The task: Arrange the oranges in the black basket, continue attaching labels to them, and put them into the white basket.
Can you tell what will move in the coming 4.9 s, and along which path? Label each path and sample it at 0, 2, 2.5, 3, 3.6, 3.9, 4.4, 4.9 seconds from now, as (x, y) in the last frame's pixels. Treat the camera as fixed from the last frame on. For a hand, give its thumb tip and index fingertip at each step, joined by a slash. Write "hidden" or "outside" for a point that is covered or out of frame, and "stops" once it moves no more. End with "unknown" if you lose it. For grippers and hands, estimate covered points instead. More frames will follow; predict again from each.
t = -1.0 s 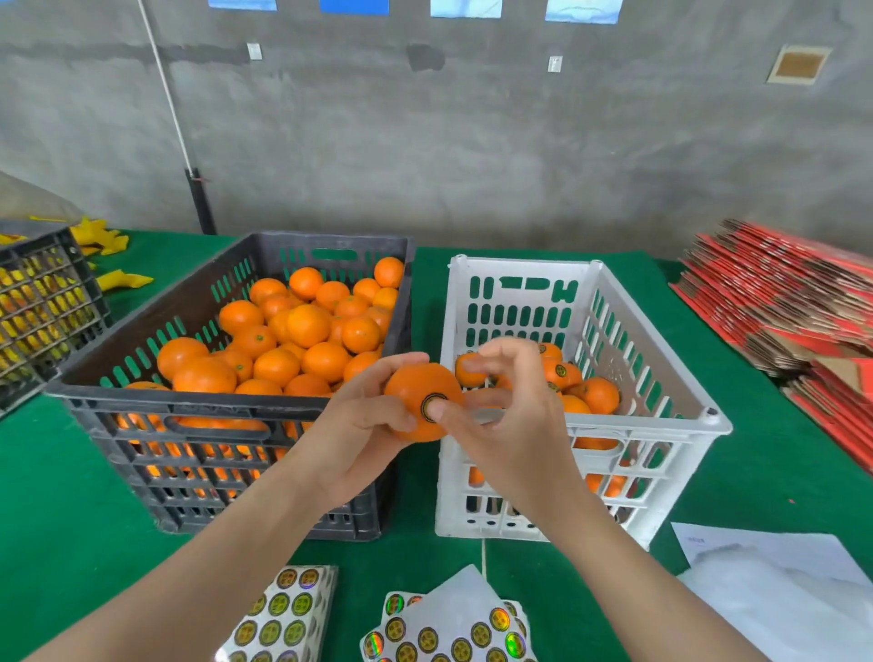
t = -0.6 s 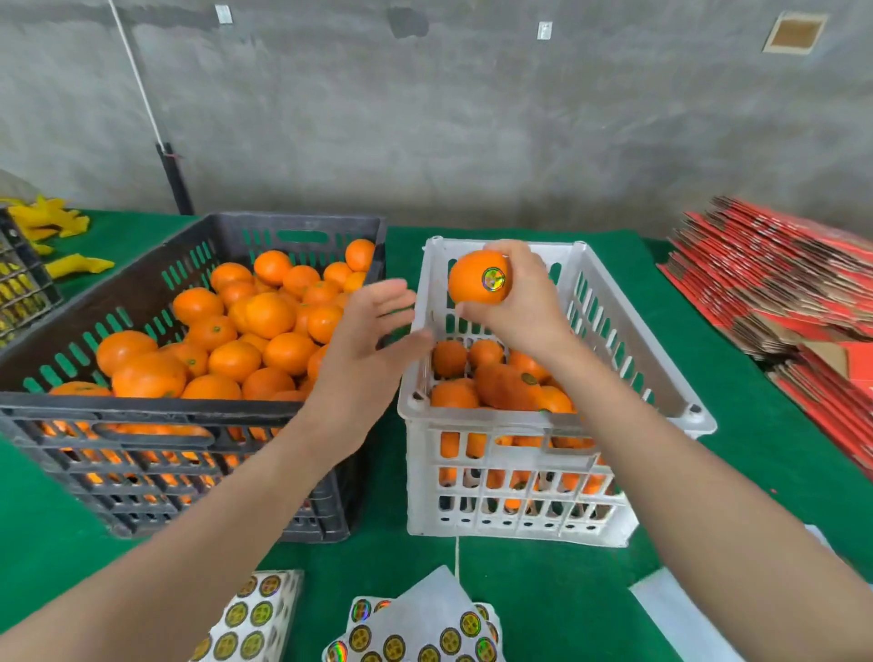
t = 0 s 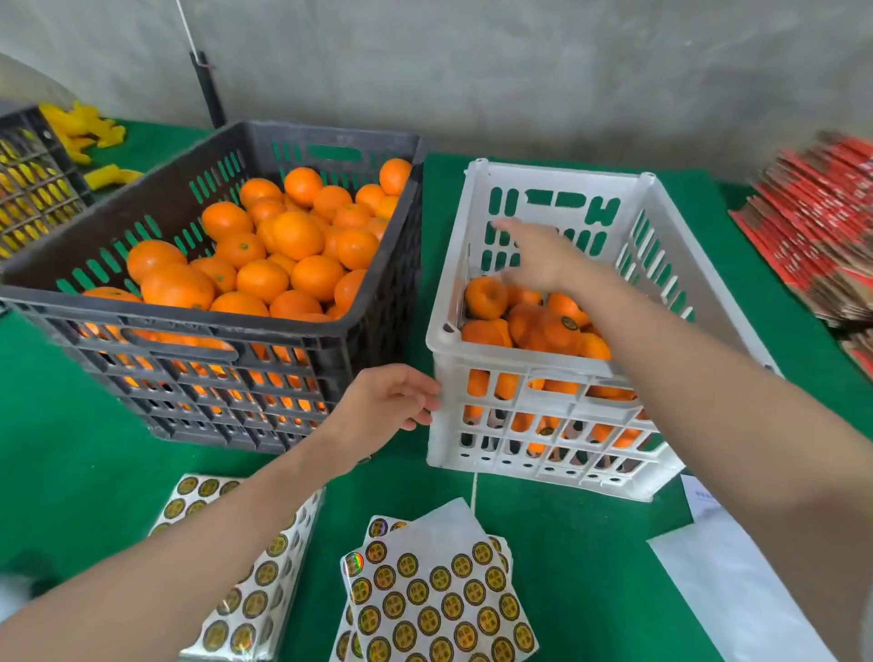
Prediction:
orange: hidden (302, 299) (312, 257) (318, 228) (328, 227) (365, 251) (476, 226) (536, 284)
round holographic sticker: hidden (356, 286) (356, 233) (355, 194) (342, 243) (384, 258) (492, 229) hidden
left hand: (407, 401)/(436, 396) (385, 415)/(393, 418) unknown
right hand: (500, 274)/(490, 217) (374, 303)/(361, 283) unknown

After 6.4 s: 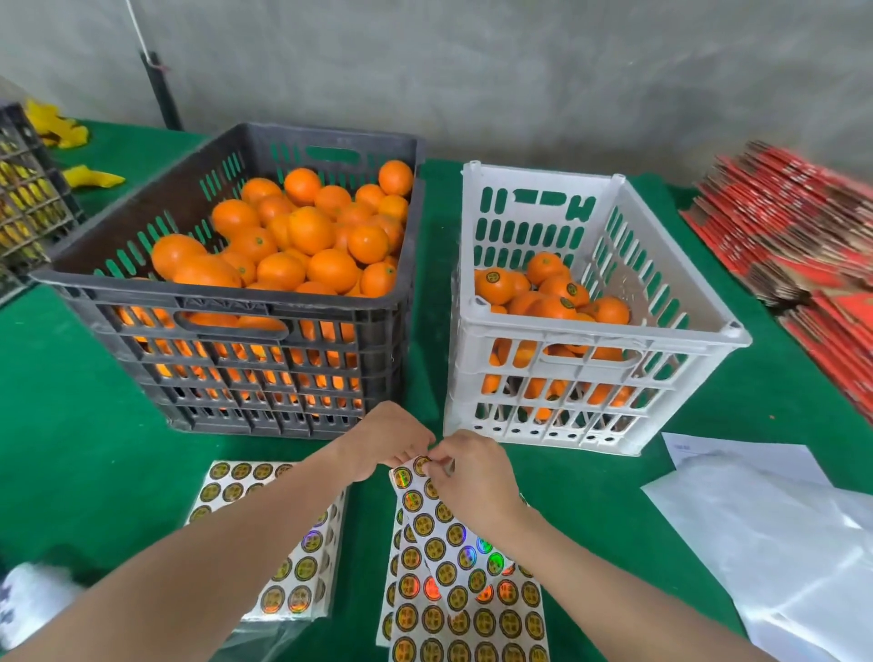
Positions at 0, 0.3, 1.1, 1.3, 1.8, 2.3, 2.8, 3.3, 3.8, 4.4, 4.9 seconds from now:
orange: hidden hidden hidden hidden (337, 242) (356, 209) (399, 216) (422, 229) (470, 244) (528, 274) (524, 270)
partly used sticker sheet: (457, 532) (458, 553) (460, 494) stops
round holographic sticker: hidden hidden (345, 186) (345, 190) (390, 186) (416, 187) (459, 182) (439, 221) (488, 248) hidden hidden
left hand: (420, 447)/(421, 446) (416, 453)/(416, 448) (331, 256)/(344, 258) unknown
right hand: (422, 453)/(423, 445) (428, 468)/(425, 474) (374, 228)/(350, 188) (377, 236)/(350, 192) (387, 217)/(389, 183) (417, 181)/(416, 186) (462, 176)/(458, 181) (442, 214)/(442, 216) (440, 253)/(479, 177) (531, 289)/(533, 249) (447, 444)/(463, 456)

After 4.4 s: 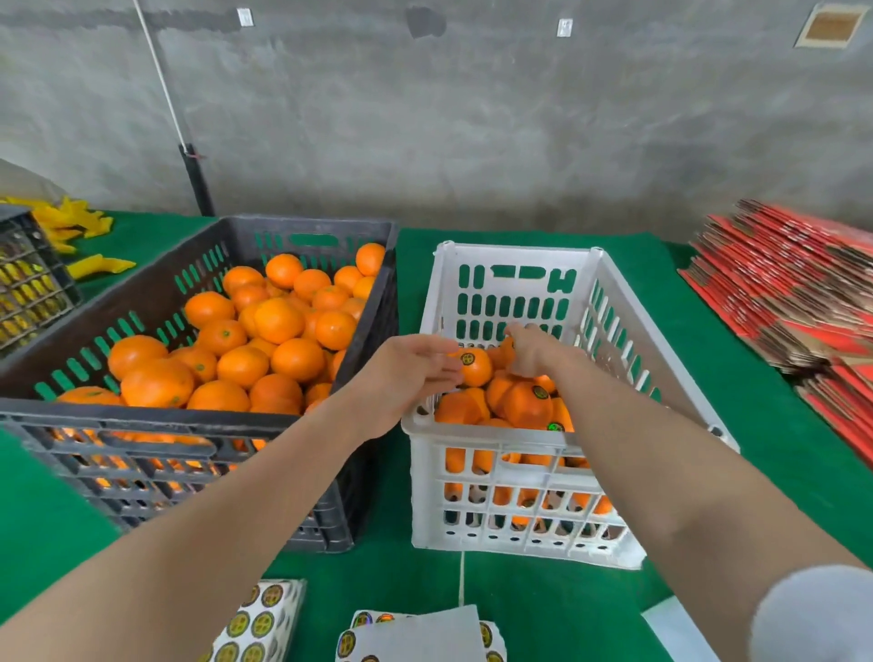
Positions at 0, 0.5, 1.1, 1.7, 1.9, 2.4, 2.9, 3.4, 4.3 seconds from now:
orange: (157, 384) (157, 384) (157, 384) (157, 384) (157, 384) (157, 384) (172, 356) (194, 315) (275, 359)
partly used sticker sheet: (412, 640) (412, 640) outside outside outside outside stops
round holographic sticker: hidden hidden hidden hidden hidden (231, 315) (223, 337) (245, 293) (298, 359)
left hand: (439, 362)/(459, 351) (401, 384)/(426, 366) (375, 613)/(375, 609) (377, 602)/(363, 603) (383, 587)/(374, 611) (215, 359)/(222, 365) (169, 378)/(192, 377) (203, 333)/(222, 279) (269, 296)/(306, 312)
right hand: (506, 372)/(509, 328) (386, 580)/(410, 590) (399, 598)/(409, 599) (388, 650)/(387, 650) (383, 607)/(381, 615) (261, 349)/(232, 308) (250, 376)/(214, 332) (239, 330)/(231, 296) (282, 354)/(301, 309)

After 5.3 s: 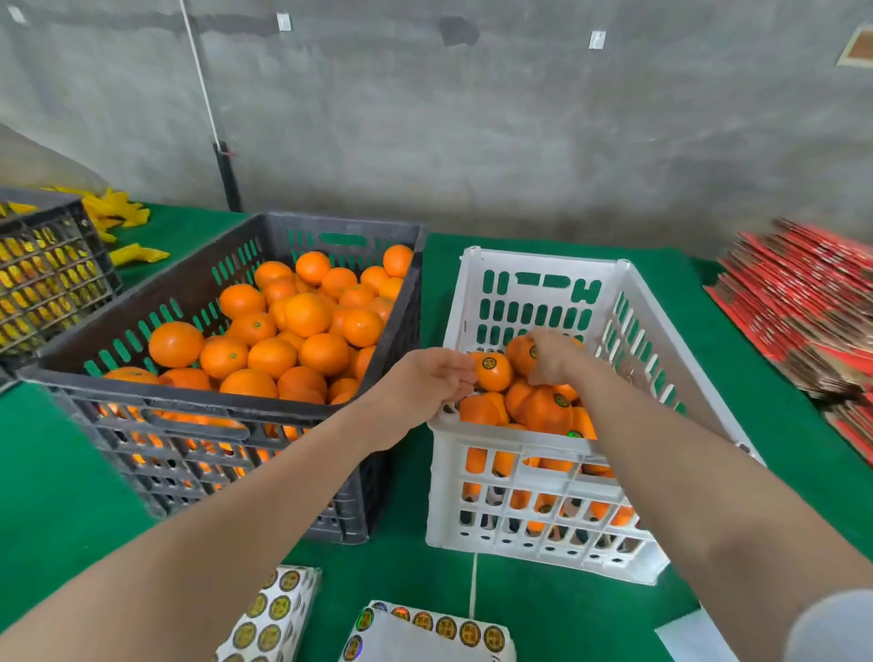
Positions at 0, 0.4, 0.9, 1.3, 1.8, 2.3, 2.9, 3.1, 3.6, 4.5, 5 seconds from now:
orange: hidden hidden hidden hidden hidden hidden hidden hidden hidden (302, 305) (352, 344)
partly used sticker sheet: (416, 644) (416, 644) outside outside outside outside (385, 653) stops
round holographic sticker: (510, 345) (540, 344) stops
round holographic sticker: hidden hidden hidden hidden hidden (365, 621) (340, 349) hidden hidden (337, 309) (363, 353)
left hand: (448, 385)/(468, 368) (428, 395)/(456, 376) (349, 549)/(381, 541) (370, 573)/(378, 574) (363, 589)/(374, 593) (364, 581)/(367, 587) (332, 468)/(344, 469) (287, 341)/(304, 344) (263, 388)/(264, 368) (283, 248)/(341, 299) (344, 273)/(379, 329)
right hand: (529, 381)/(528, 340) (429, 468)/(444, 500) (407, 649)/(422, 632) (416, 586)/(402, 557) (363, 597)/(372, 592) (370, 604)/(374, 603) (347, 380)/(339, 354) (308, 328)/(295, 296) (312, 341)/(294, 305) (340, 312)/(334, 312) (366, 343)/(367, 351)

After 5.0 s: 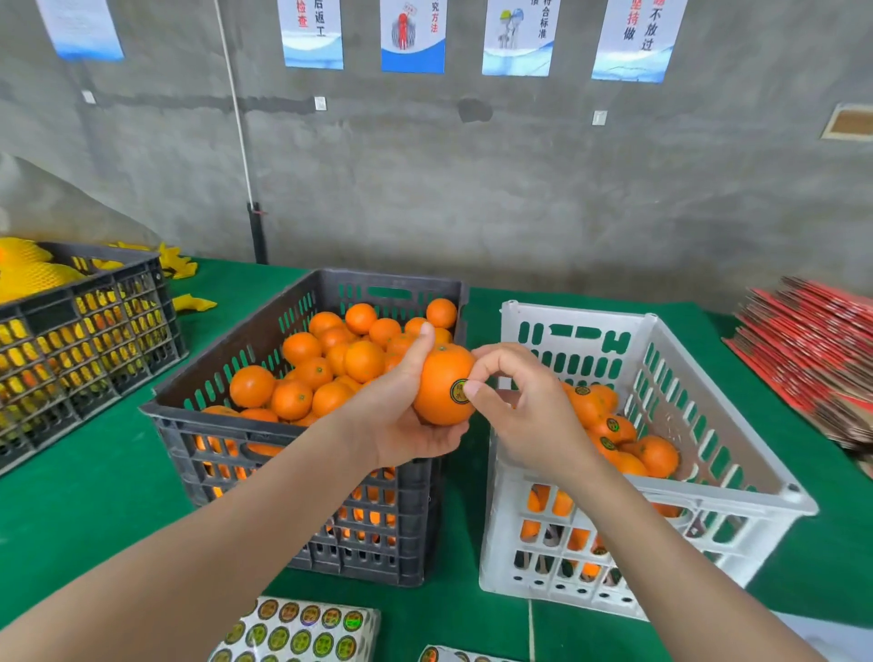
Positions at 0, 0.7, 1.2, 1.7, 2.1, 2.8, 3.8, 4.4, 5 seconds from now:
orange: (445, 385) (536, 371) (622, 428) stops
orange: hidden hidden hidden hidden hidden hidden hidden (336, 400) (376, 323)
partly used sticker sheet: (450, 657) (450, 657) (450, 657) outside outside outside (504, 655) stops
round holographic sticker: (461, 392) (559, 376) hidden hidden hidden hidden hidden hidden hidden
round holographic sticker: hidden hidden (460, 644) (435, 659) (419, 636) (434, 627) hidden hidden (428, 326)
left hand: (442, 324)/(458, 373) (498, 332)/(519, 379) (521, 400)/(536, 406) (433, 577)/(449, 573) (429, 612)/(429, 597) (449, 624)/(448, 619) (367, 375)/(378, 385) (332, 405)/(329, 387) (377, 345)/(363, 301)
right hand: (461, 383)/(467, 390) (520, 390)/(532, 332) (607, 406)/(602, 380) outside (447, 629)/(440, 631) (439, 601)/(442, 598) (372, 357)/(370, 333) (390, 370)/(372, 317) (435, 331)/(433, 330)

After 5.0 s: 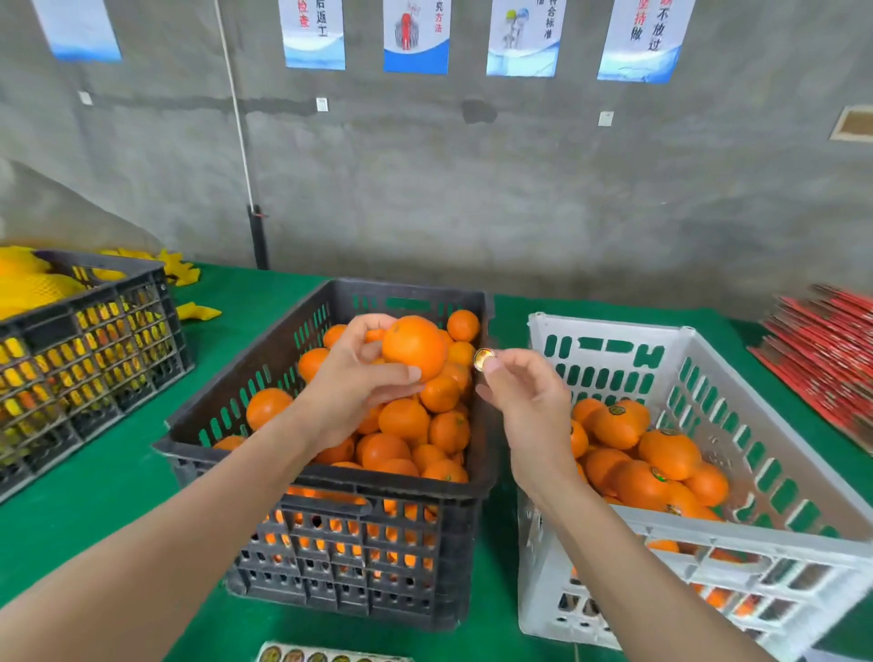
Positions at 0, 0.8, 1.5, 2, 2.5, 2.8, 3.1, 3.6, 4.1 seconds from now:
orange: (413, 348) (500, 423) (500, 425) (514, 440) (582, 382) (584, 427) (585, 450) stops
round holographic sticker: (484, 359) (533, 429) (549, 440) (537, 455) (603, 393) hidden hidden hidden hidden
left hand: (420, 377)/(402, 326) (499, 410)/(503, 387) (481, 368)/(525, 422) (507, 384)/(531, 452) (533, 356)/(572, 404) (579, 432)/(602, 428) (562, 443)/(585, 433) (537, 498)/(566, 486) outside
right hand: (484, 360)/(482, 360) (526, 413)/(516, 423) (541, 422)/(531, 431) (520, 439)/(534, 440) (545, 397)/(571, 335) (572, 437)/(572, 404) (566, 430)/(566, 410) outside (516, 639)/(512, 621)

